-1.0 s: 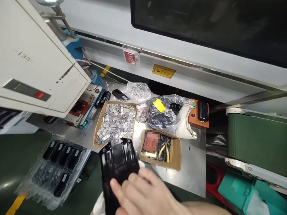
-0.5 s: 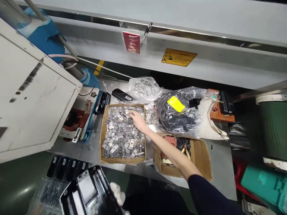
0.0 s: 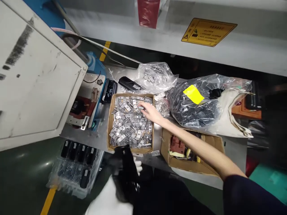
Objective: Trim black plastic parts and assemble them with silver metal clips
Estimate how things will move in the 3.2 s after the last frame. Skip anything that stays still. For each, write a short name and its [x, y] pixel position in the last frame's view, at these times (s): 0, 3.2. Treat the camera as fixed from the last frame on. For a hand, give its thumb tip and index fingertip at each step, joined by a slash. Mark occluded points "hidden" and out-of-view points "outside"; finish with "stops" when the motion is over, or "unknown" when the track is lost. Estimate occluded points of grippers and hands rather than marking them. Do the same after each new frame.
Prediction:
right hand: [145, 108]/[138, 107] [260, 129]/[240, 124]

